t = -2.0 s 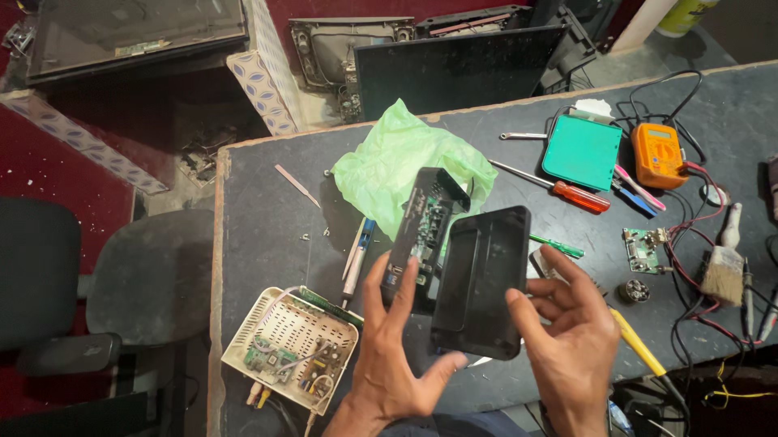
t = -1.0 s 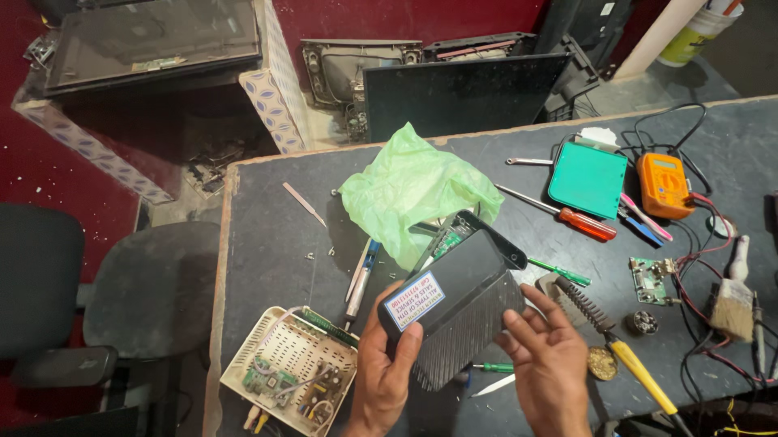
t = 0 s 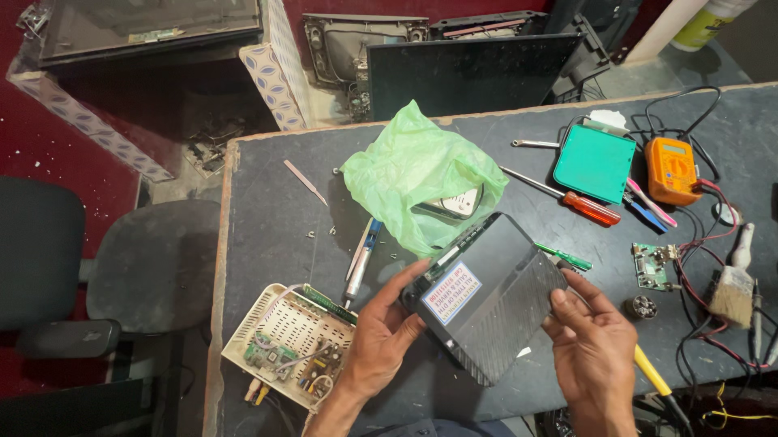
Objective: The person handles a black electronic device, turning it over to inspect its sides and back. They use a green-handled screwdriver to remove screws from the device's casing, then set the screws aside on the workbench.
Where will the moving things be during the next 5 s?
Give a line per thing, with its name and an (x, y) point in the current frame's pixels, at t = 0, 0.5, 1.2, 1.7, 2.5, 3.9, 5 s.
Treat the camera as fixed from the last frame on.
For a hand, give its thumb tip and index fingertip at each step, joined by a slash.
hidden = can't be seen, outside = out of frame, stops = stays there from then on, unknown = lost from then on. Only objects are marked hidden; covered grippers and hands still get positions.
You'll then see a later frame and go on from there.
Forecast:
black set-top box body with perforated base: (468, 285) (467, 294) (478, 295) (487, 306) (496, 312) (460, 327) (463, 321)
black plastic cover with sticker: (490, 297) (498, 297) (491, 304) (499, 314) (505, 320) (477, 326) (482, 321)
left hand: (429, 318)/(422, 264) (436, 330)/(433, 266) (442, 344)/(443, 274) (450, 359)/(468, 295) (473, 382)/(476, 309) (445, 313)/(467, 291) (461, 328)/(467, 274)
right hand: (561, 297)/(566, 275) (570, 303)/(569, 285) (557, 304)/(560, 282) (544, 299)/(544, 290) (548, 303)/(543, 290) (454, 354)/(500, 268) (459, 364)/(505, 262)

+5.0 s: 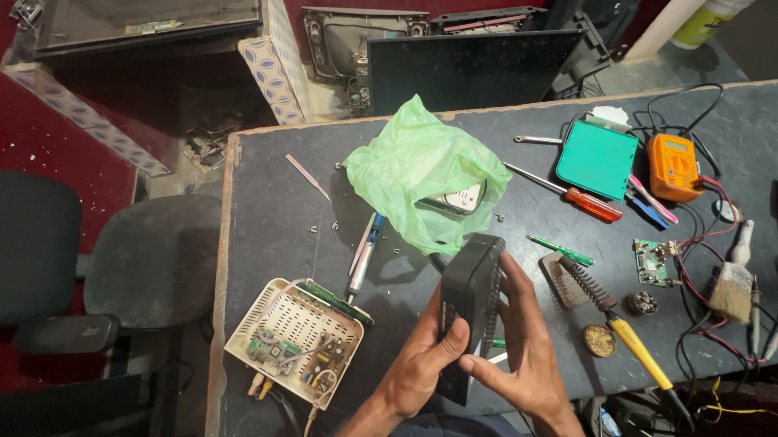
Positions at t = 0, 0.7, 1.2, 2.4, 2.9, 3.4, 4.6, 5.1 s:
black set-top box body with perforated base: (463, 316) (462, 305) (455, 330) (467, 328) (466, 323) (468, 323) (463, 314) (463, 314)
black plastic cover with sticker: (483, 316) (481, 307) (459, 338) (452, 345) (450, 340) (451, 341) (448, 332) (449, 331)
left hand: (461, 322)/(466, 269) (472, 356)/(465, 288) (426, 370)/(443, 281) (414, 358)/(460, 281) (410, 343)/(450, 299) (414, 338)/(451, 294) (416, 325)/(443, 288) (417, 325)/(444, 287)
right hand: (459, 358)/(505, 257) (459, 364)/(518, 259) (482, 366)/(508, 297) (486, 338)/(495, 287) (493, 335)/(507, 285) (486, 339)/(500, 289) (483, 327)/(491, 278) (480, 328)/(490, 279)

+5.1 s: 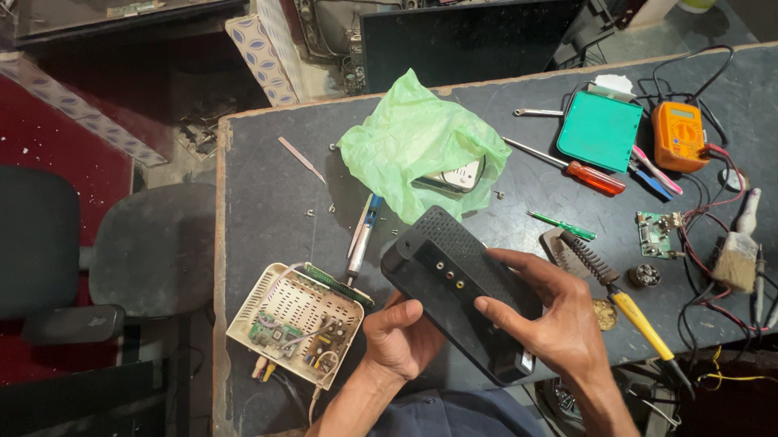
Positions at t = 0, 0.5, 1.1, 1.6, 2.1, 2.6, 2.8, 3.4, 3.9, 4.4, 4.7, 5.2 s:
black set-top box body with perforated base: (462, 293) (464, 294) (467, 285) (446, 300) (462, 313) (308, 327) (293, 316) (348, 298) (433, 280) (446, 272) stops
black plastic cover with sticker: (447, 311) (449, 312) (445, 311) (439, 313) (459, 328) hidden hidden hidden hidden hidden hidden hidden
left hand: (414, 305)/(442, 266) (416, 307)/(447, 267) (431, 273)/(442, 247) (392, 308)/(401, 259) (406, 322)/(400, 282) (262, 332)/(268, 320) (247, 329)/(252, 323) (302, 305)/(308, 294) (396, 274)/(401, 267) (413, 273)/(389, 247) (411, 274)/(390, 252) (417, 273)/(394, 252)
right hand: (479, 306)/(489, 256) (481, 308)/(493, 257) (480, 306)/(510, 251) (498, 331)/(506, 287) (493, 342)/(504, 295) (458, 279)/(458, 262) (415, 248)/(411, 238) (408, 236)/(408, 232) (495, 257)/(495, 249) (429, 269)/(425, 262) (409, 263)/(406, 258) (459, 241)/(454, 226)

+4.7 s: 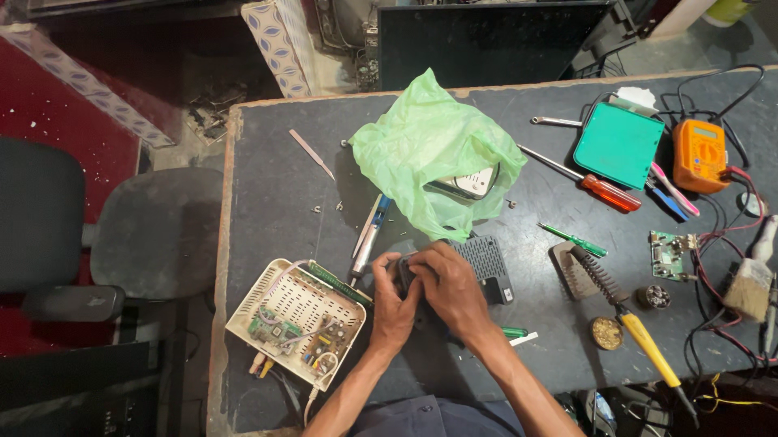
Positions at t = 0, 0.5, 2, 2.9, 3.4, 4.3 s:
small green-handled screwdriver: (575, 240) (575, 240) (427, 265) (412, 261) stops
right hand: (418, 267)/(415, 262) (472, 248)/(468, 234) (434, 266)/(434, 247) (416, 269)/(414, 243) (407, 270)/(401, 243) (410, 266)/(408, 239)

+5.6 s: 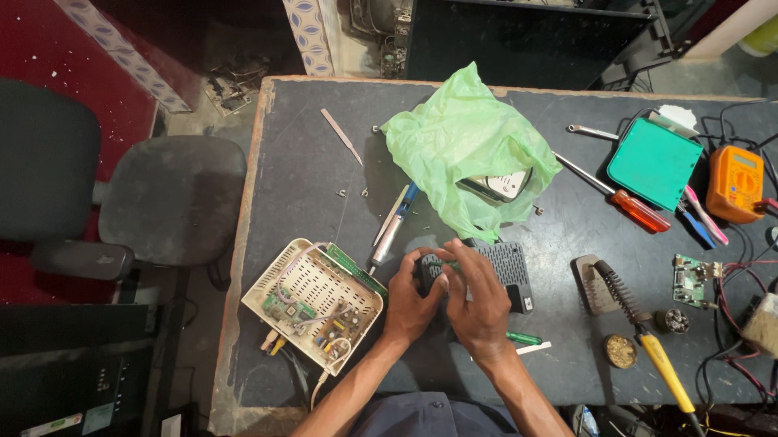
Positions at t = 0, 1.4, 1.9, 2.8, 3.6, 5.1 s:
black set-top box body with perforated base: (474, 280) (475, 280) (474, 279) (478, 282) (384, 299) (373, 330)
small green-handled screwdriver: (442, 256) (428, 268) (430, 262) (431, 266) (472, 259) hidden
left hand: (445, 277)/(431, 250) (444, 277)/(428, 250) (444, 277)/(429, 250) (448, 280)/(430, 254) (347, 315)/(327, 277) (344, 328)/(348, 312)
right hand: (450, 265)/(452, 240) (438, 265)/(436, 243) (448, 268)/(442, 243) (440, 269)/(445, 251) (456, 250)/(454, 238) (469, 361)/(461, 346)

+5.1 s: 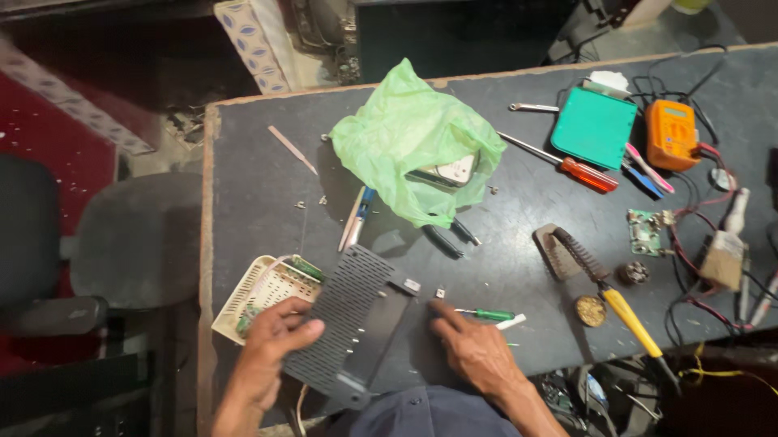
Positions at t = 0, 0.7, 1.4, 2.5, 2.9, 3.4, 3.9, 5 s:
black set-top box body with perforated base: (350, 325) (436, 321) (431, 321) stops
small green-handled screwdriver: hidden (506, 288) (508, 272) (472, 253) (464, 255) (450, 260) (448, 259) (442, 262)
left hand: (320, 328)/(325, 313) (422, 324)/(413, 297) (448, 292)/(426, 280) stops
right hand: (452, 340)/(442, 327) (476, 283)/(476, 275) (455, 274)/(458, 268) (474, 251)/(476, 234) (465, 253)/(465, 237) (452, 260)/(454, 243) (453, 260)/(455, 233) (450, 258)/(448, 229)

